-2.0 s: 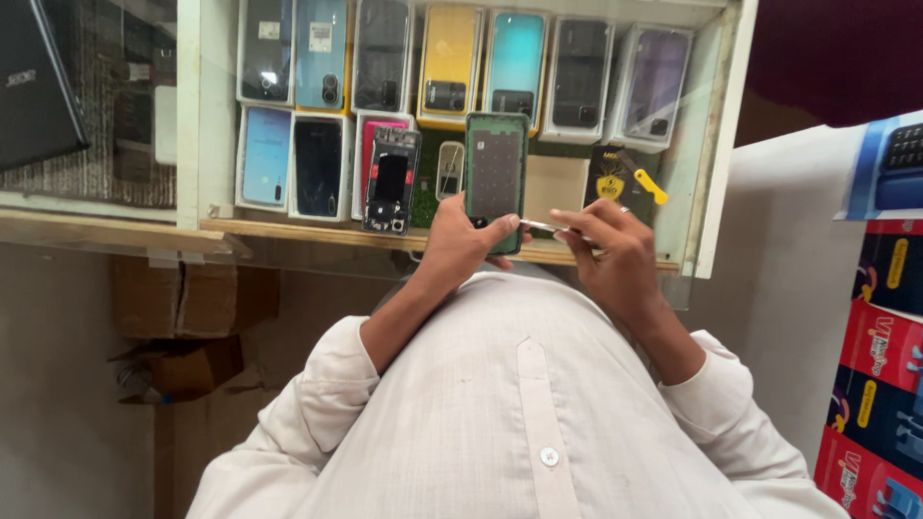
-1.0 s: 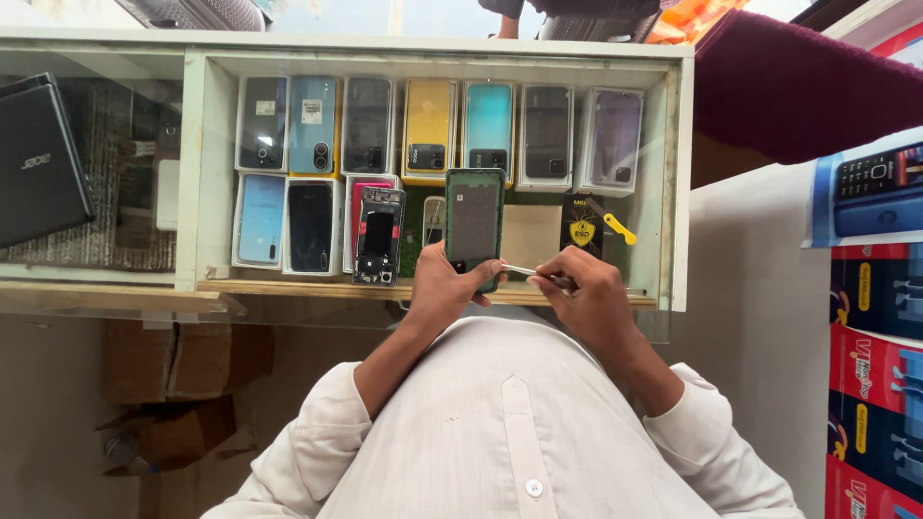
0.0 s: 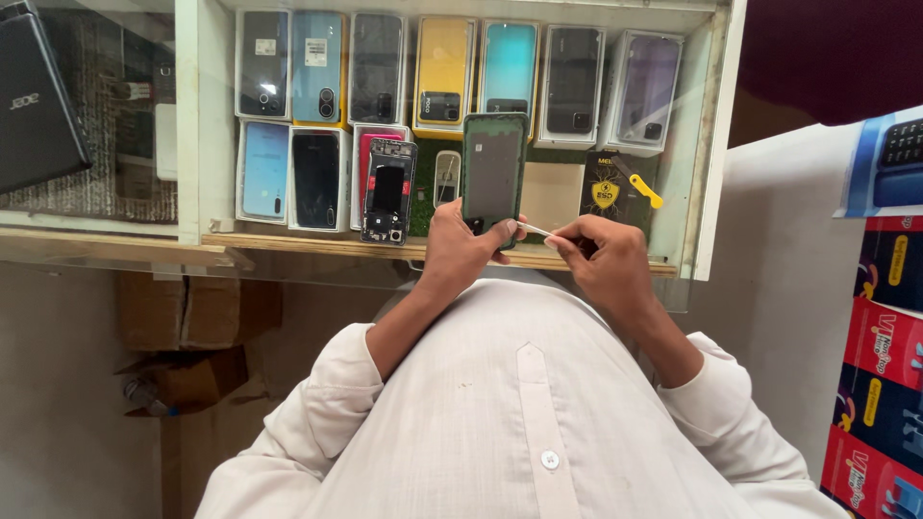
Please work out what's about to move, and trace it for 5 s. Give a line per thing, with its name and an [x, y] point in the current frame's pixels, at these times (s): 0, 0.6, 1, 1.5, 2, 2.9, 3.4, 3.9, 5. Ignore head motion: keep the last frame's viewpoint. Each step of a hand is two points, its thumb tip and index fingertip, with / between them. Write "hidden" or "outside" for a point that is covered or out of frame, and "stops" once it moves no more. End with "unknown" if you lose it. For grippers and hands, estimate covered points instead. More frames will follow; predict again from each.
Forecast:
green phone back cover: [493, 179] [490, 176] [484, 175] [479, 180] [480, 193] [482, 176] stops
right hand: [551, 240]/[557, 238] [548, 239]/[541, 248] [545, 238]/[559, 238] [547, 238]/[553, 234] [549, 236]/[556, 236] [547, 235]/[558, 231] [548, 228]/[539, 252] [549, 235]/[559, 237] [554, 237]/[560, 235]

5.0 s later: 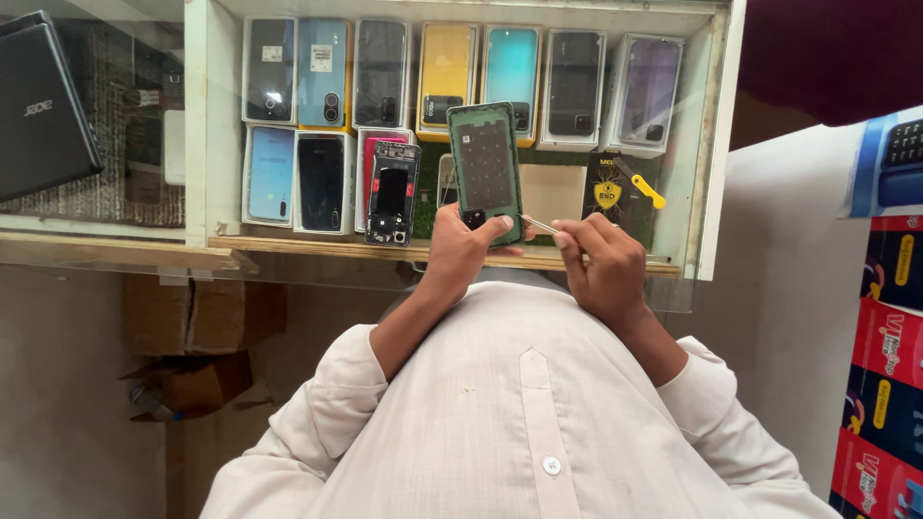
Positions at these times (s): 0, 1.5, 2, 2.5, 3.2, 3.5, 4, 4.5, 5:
green phone back cover: [486, 173] [491, 163] [503, 191] [516, 185] stops
thin metal tweezers: [557, 234] [561, 232] [567, 230] [543, 230] [529, 206] stops
yellow-handled blade cutter: [643, 187] [643, 187] [643, 187] [643, 187] [643, 181] [624, 197] [570, 222] stops
left hand: [509, 219]/[519, 209] [509, 212]/[518, 204] [506, 217]/[501, 215] [524, 235]/[525, 232] [525, 219]/[539, 238] [520, 203]/[529, 234] [520, 206]/[527, 242] stops
right hand: [557, 234]/[562, 232] [558, 234]/[572, 235] [568, 235]/[562, 241] [542, 227]/[537, 222] [637, 173]/[647, 176] [626, 192]/[632, 190] [557, 228]/[563, 217] stops

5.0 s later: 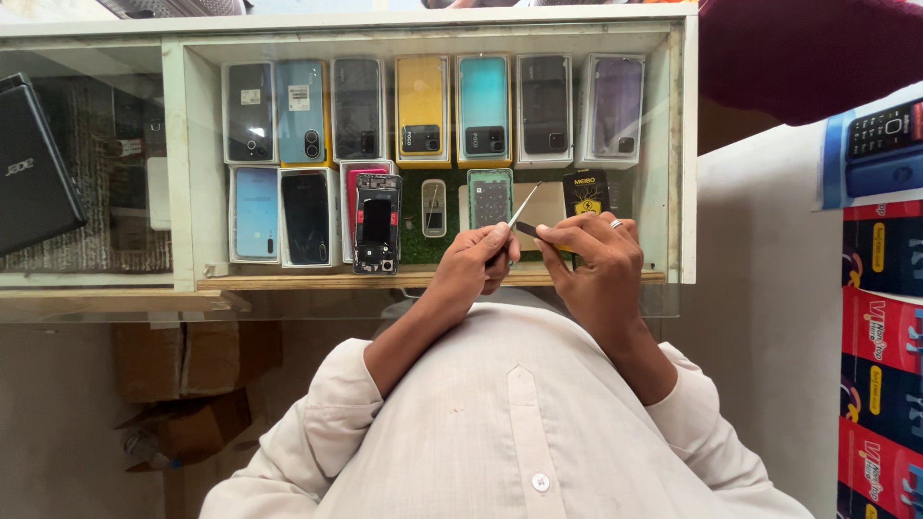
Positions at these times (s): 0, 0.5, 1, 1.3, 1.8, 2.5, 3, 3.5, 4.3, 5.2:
green phone back cover: [490, 215] [490, 215] [490, 215] [490, 215] [490, 215] [490, 215] [490, 215] [490, 215] [486, 221] [470, 222]
thin metal tweezers: [513, 219] [527, 227] [522, 231] [513, 238] [460, 278] [495, 241] [525, 241] [551, 241] [564, 233] [589, 246]
yellow-handled blade cutter: [544, 238] [539, 237] [548, 233] [546, 238] [716, 193] [622, 205] [625, 223] stops
left hand: [500, 225]/[509, 259] [517, 239]/[519, 270] [527, 243]/[511, 248] [514, 246]/[497, 259] [458, 287]/[450, 305] [492, 246]/[511, 275] [501, 251]/[509, 260] [522, 238]/[517, 231] [483, 216]/[474, 217] [497, 203]/[497, 209]
right hand: [539, 240]/[543, 232] [532, 238]/[537, 230] [534, 230]/[547, 227] [531, 234]/[543, 233] [698, 174]/[710, 170] [614, 200]/[617, 185] [633, 201]/[636, 199] [559, 252]/[546, 243] [562, 236]/[556, 221] [562, 243]/[563, 234]

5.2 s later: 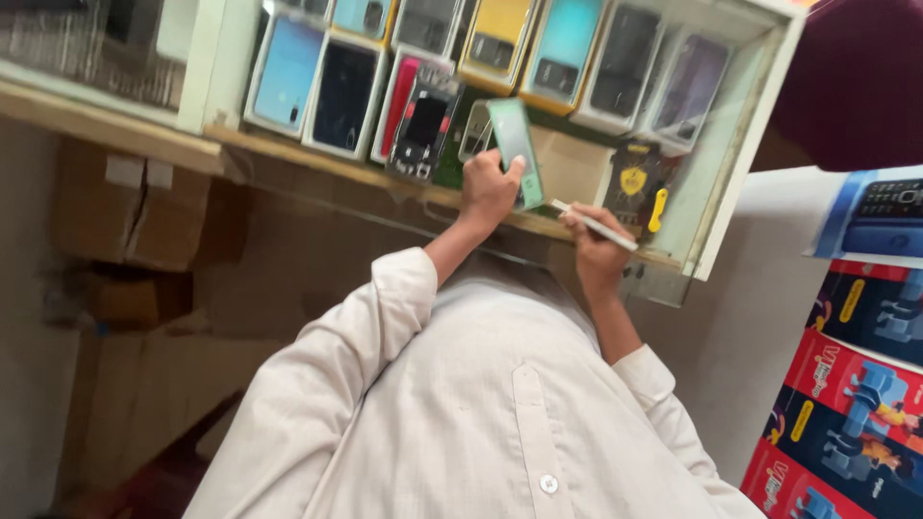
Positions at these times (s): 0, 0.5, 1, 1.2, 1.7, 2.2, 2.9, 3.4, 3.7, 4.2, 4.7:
green phone back cover: [515, 154] [514, 153] [504, 155] [502, 155] [502, 156] [496, 154] [486, 150] [486, 152] stops
thin metal tweezers: [594, 225] [570, 224] [550, 234] [546, 233] [543, 234] [535, 230] [528, 223] [523, 227] [528, 228] [534, 234] [534, 233]
left hand: [521, 156]/[517, 163] [523, 165]/[507, 162] [508, 174]/[487, 177] [506, 176]/[485, 179] [506, 173]/[484, 177] [500, 170]/[479, 171] [487, 165]/[468, 162] [485, 168]/[469, 167] [489, 170]/[471, 170] [494, 172]/[474, 169] [497, 167]/[472, 166]
right hand: [570, 214]/[573, 206] [551, 209]/[556, 206] [531, 215]/[540, 213] [528, 216]/[538, 216] [527, 214]/[535, 212] [521, 212]/[528, 208] [513, 211]/[518, 204] [508, 210]/[515, 203] [510, 208]/[518, 204] stops

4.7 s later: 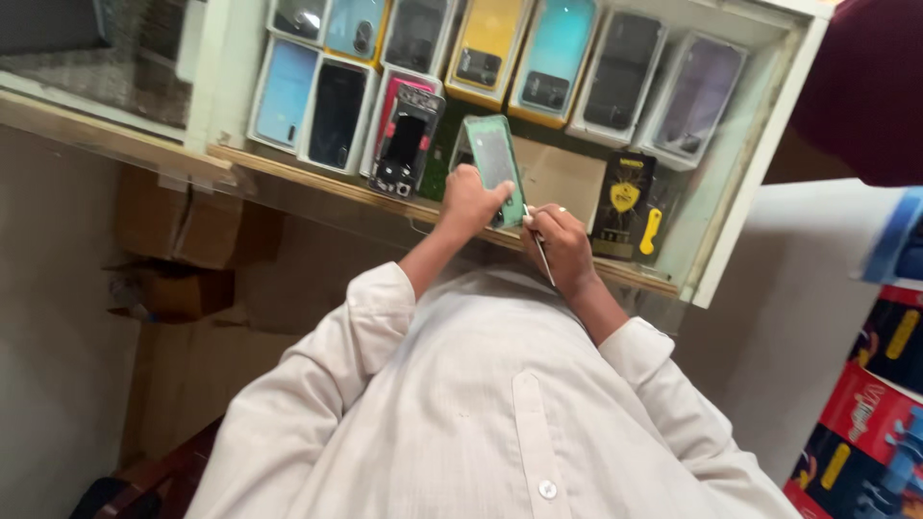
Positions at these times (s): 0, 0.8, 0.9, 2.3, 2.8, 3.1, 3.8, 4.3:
green phone back cover: [493, 172] [499, 172] [501, 173] [499, 170] [492, 167] [498, 153] [503, 159] [509, 163]
thin metal tweezers: [541, 248] [540, 244] [542, 249] [537, 240] [565, 165] [562, 149] [556, 159] [563, 158]
left hand: [511, 179]/[487, 177] [515, 186]/[492, 186] [516, 186]/[495, 186] [515, 184]/[490, 187] [509, 178]/[496, 180] [514, 166]/[507, 174] [517, 176]/[503, 189] [521, 181]/[512, 188]
right hand: [524, 219]/[529, 217] [527, 222]/[532, 219] [527, 224]/[533, 218] [526, 217]/[534, 216] [556, 180]/[575, 197] [549, 182]/[566, 173] [519, 196]/[532, 199] [577, 172]/[586, 175]

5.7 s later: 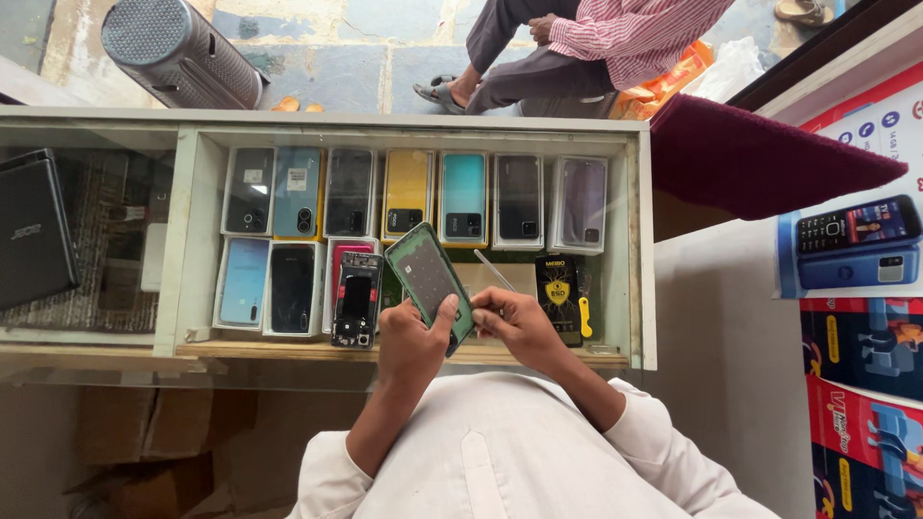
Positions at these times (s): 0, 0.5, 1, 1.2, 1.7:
green phone back cover: [430, 288] [442, 290] [460, 299] stops
left hand: [454, 298]/[450, 310] [462, 299]/[463, 306] [476, 312]/[473, 310] [479, 319]/[476, 319] [474, 317]/[473, 318]
right hand: [476, 312]/[470, 315] [487, 313]/[486, 321] [497, 308]/[505, 327] [492, 297]/[492, 309] [485, 301]/[483, 306]

